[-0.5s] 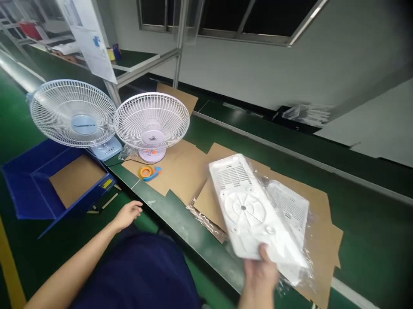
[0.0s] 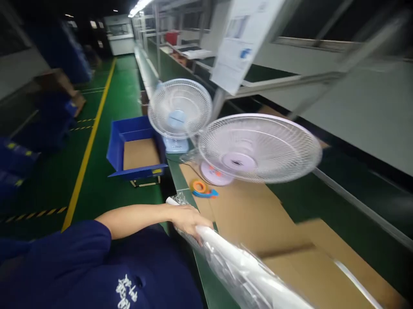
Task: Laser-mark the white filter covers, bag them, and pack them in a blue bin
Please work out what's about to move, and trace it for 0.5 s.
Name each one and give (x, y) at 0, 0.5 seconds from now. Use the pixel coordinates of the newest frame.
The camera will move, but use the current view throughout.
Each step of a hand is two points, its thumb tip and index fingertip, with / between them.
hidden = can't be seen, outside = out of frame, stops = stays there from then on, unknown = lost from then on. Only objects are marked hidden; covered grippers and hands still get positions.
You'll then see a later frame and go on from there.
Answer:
bagged white filter cover: (242, 270) (156, 196)
left hand: (202, 244)/(209, 236) (121, 201)/(116, 199)

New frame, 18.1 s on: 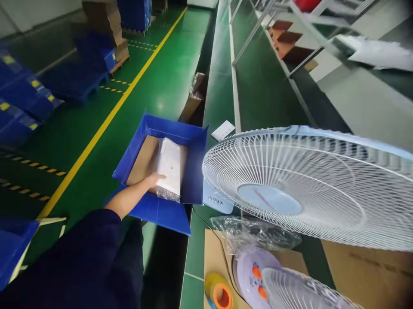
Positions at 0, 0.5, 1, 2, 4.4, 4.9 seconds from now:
bagged white filter cover: hidden hidden outside hidden (152, 157) (150, 160)
left hand: (169, 173)/(168, 176) (169, 184)/(163, 177) (163, 186)/(163, 183) outside (146, 170)/(144, 161) (153, 217)/(161, 207)

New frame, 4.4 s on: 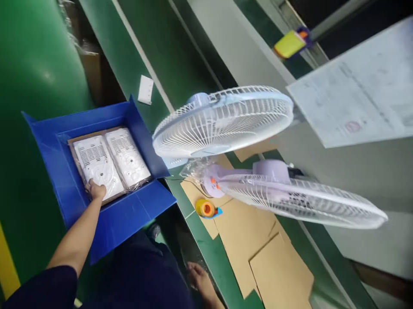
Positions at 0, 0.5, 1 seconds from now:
blue bin with flaps: (103, 172) (116, 179) (121, 186)
left hand: (104, 186)/(93, 179) (146, 223)/(146, 207) (116, 219)/(111, 208)

